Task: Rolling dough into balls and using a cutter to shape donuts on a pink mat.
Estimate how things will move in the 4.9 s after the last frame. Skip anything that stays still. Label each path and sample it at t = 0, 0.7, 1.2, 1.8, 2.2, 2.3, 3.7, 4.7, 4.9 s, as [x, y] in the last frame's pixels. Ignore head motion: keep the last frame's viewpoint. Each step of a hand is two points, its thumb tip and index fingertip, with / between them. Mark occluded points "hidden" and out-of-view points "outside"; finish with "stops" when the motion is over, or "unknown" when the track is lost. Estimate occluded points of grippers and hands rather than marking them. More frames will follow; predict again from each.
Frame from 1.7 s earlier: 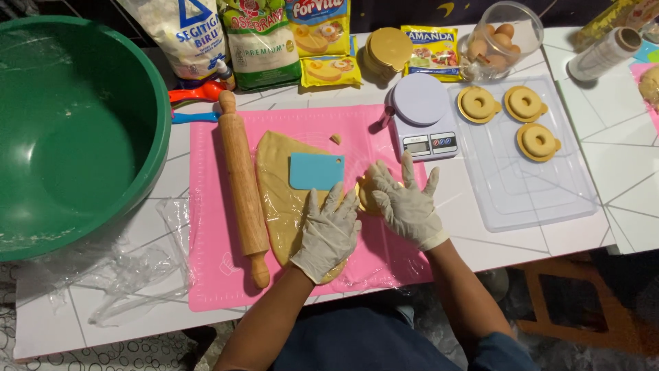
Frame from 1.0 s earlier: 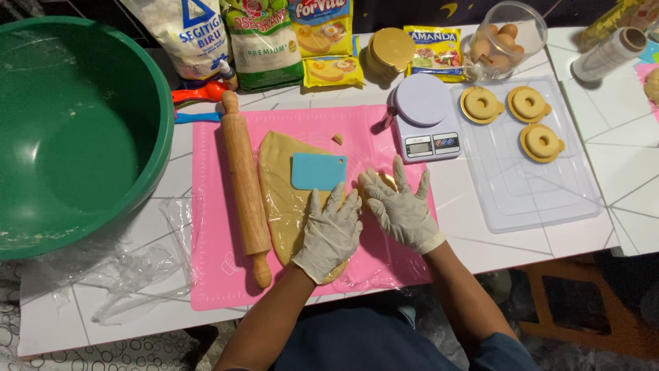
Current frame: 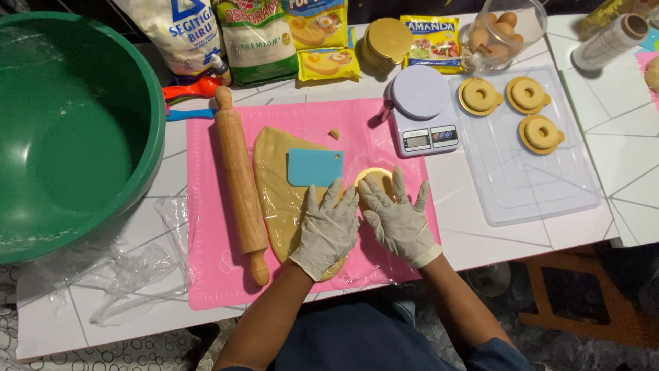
right hand: [367, 213]/[359, 184] [373, 215]/[366, 186] [377, 209]/[372, 180] [384, 203]/[376, 176] [378, 196]/[371, 170] [379, 192]/[372, 167] [369, 199]/[356, 175] [371, 210]/[357, 184] [370, 214]/[361, 182]

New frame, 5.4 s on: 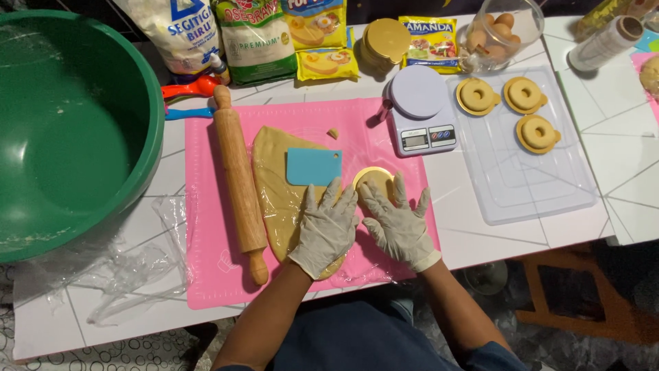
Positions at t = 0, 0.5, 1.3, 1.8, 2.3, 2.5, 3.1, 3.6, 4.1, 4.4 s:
right hand: [365, 222]/[361, 190] [376, 217]/[373, 185] [379, 201]/[376, 170] [376, 196]/[366, 171] [372, 190]/[360, 169] [363, 197]/[352, 172] [368, 207]/[354, 181] [365, 219]/[356, 190] [371, 216]/[364, 187] [374, 217]/[365, 191]

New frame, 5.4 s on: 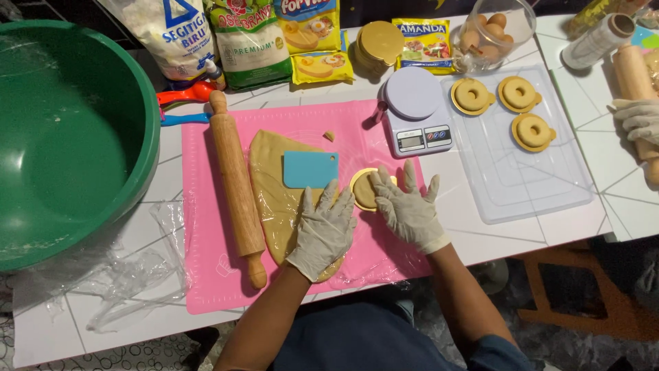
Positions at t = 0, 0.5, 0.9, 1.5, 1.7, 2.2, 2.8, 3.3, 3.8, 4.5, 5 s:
right hand: [378, 202]/[370, 176] [372, 193]/[362, 169] [366, 195]/[353, 171] [363, 209]/[351, 183] [363, 216]/[353, 188] [374, 206]/[364, 180] [410, 189]/[398, 158] [386, 201]/[378, 172] [359, 210]/[348, 181] [360, 201]/[350, 175] [361, 195]/[351, 169]

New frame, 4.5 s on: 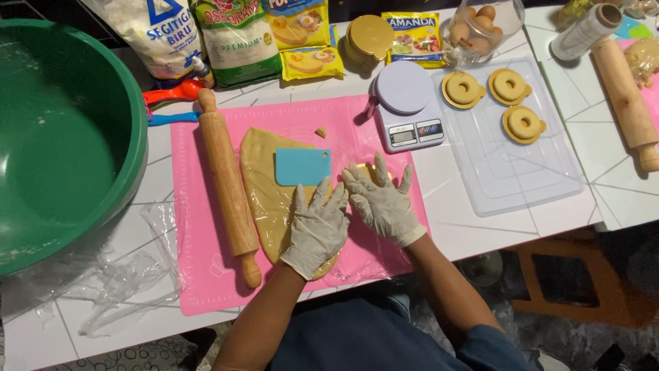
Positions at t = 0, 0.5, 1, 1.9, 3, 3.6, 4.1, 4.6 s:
right hand: [353, 197]/[342, 172] [354, 191]/[344, 165] [365, 191]/[355, 166] [357, 192]/[349, 164] [355, 213]/[348, 182] [366, 206]/[360, 176] [369, 202]/[362, 174] [439, 179]/[417, 149]

